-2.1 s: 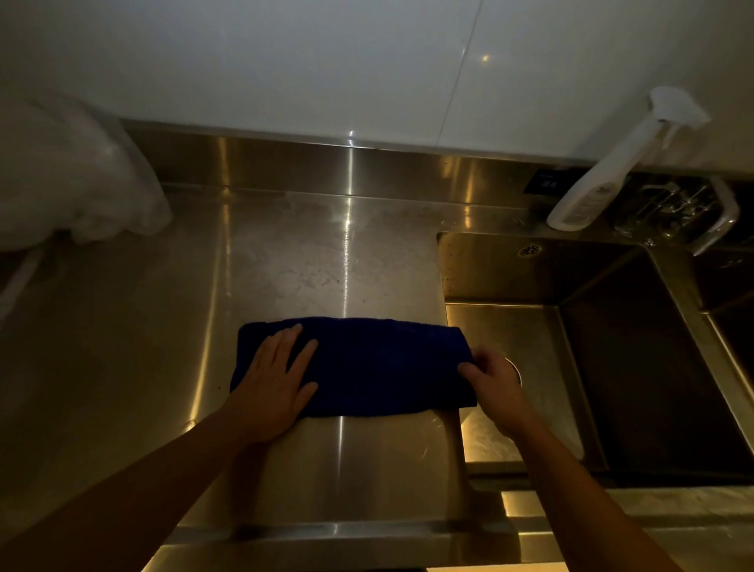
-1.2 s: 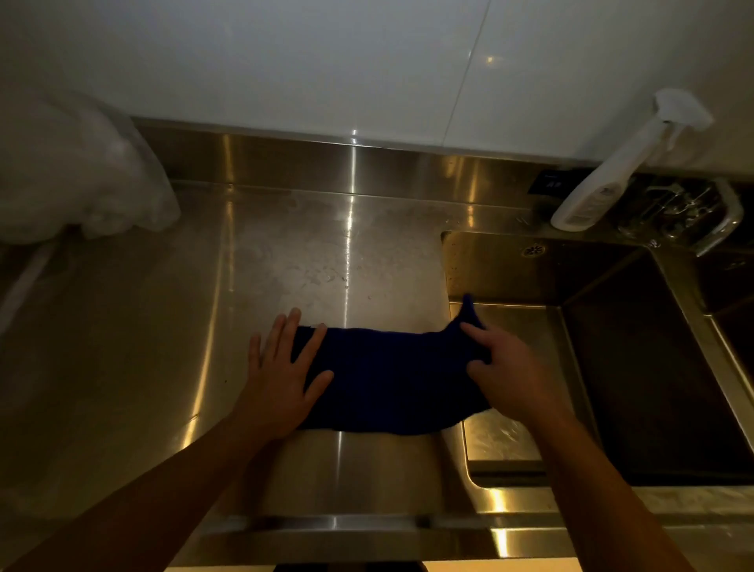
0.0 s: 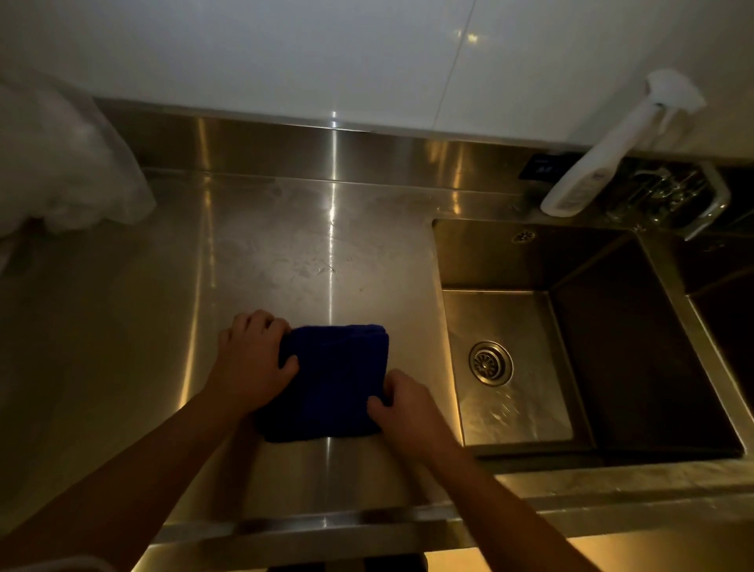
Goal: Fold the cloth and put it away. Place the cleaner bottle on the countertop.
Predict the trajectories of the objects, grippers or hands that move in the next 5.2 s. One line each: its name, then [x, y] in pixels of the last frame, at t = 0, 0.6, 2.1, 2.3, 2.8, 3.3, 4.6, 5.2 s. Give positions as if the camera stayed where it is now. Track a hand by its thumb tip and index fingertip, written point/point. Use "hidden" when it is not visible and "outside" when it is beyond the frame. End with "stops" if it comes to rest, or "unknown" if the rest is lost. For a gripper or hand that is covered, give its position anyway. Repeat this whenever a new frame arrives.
dark blue cloth: [328, 382] [422, 403] [417, 405] [418, 406] [414, 409] [386, 378] [378, 377] [378, 377]
left hand: [297, 357]/[285, 338] [391, 349]/[378, 362] [377, 411]/[372, 427] [382, 380]/[371, 376] [381, 349]/[378, 335] [380, 434]/[374, 383] [414, 432]/[387, 393] [574, 365]/[544, 327]
right hand: [370, 395]/[371, 394] [457, 338]/[463, 321] [457, 431]/[465, 418] [460, 417]/[472, 383] [442, 346]/[445, 339] [432, 393]/[435, 354] [458, 421]/[455, 375] [694, 379]/[692, 337]

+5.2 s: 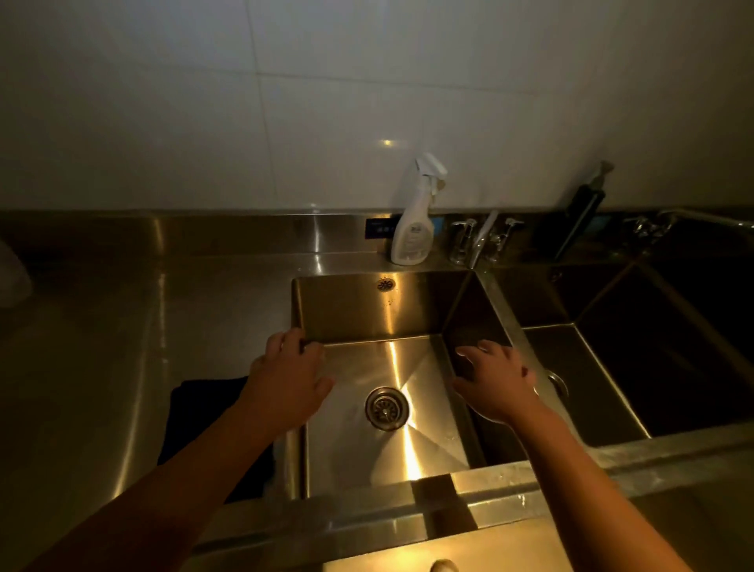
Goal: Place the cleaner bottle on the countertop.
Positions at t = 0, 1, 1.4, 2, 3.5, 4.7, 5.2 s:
white spray cleaner bottle: [417, 219] [417, 219] [417, 219] [415, 213] [420, 253] [305, 284] [221, 281]
dark green pump bottle: [581, 215] [581, 215] [581, 215] [582, 211] [550, 260] [440, 302] [373, 292]
left hand: [337, 372]/[324, 346] [447, 286]/[433, 271] [450, 256]/[437, 239] [433, 239]/[405, 210] [443, 270]/[414, 255] [335, 300]/[295, 278] [260, 293]/[218, 278]
right hand: [451, 374]/[456, 341] [603, 305]/[598, 290] [609, 255]/[605, 244] [567, 237]/[593, 223] [532, 295]/[545, 267] [419, 343]/[436, 307] [357, 332]/[371, 295]

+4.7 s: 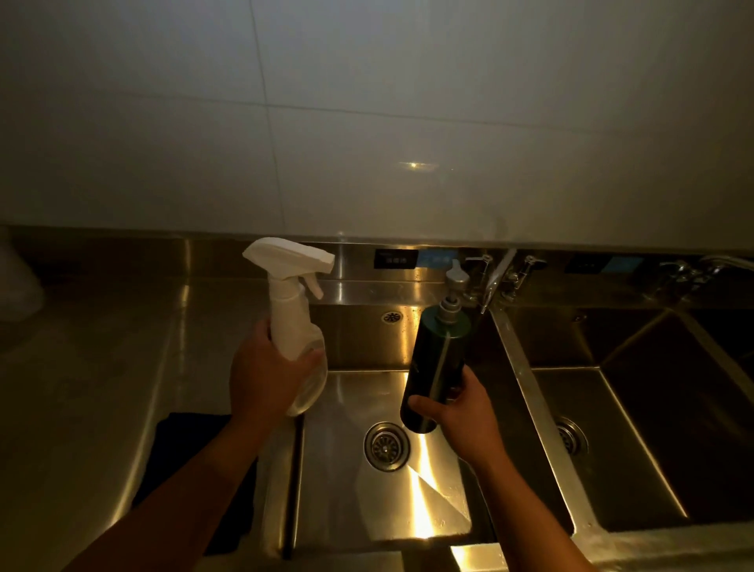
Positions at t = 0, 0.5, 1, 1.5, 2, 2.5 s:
white spray cleaner bottle: [293, 328] [202, 322] [140, 313] [157, 332] [178, 327] [179, 327]
dark green pump bottle: [437, 357] [364, 341] [256, 340] [240, 337] stops
left hand: [322, 349]/[283, 321] [242, 338]/[201, 318] [170, 334]/[145, 306] [188, 344]/[163, 320] [203, 345]/[177, 317] [205, 345]/[178, 314]
right hand: [411, 402]/[434, 360] [344, 384]/[364, 342] [239, 381]/[270, 340] [224, 377]/[253, 339] stops

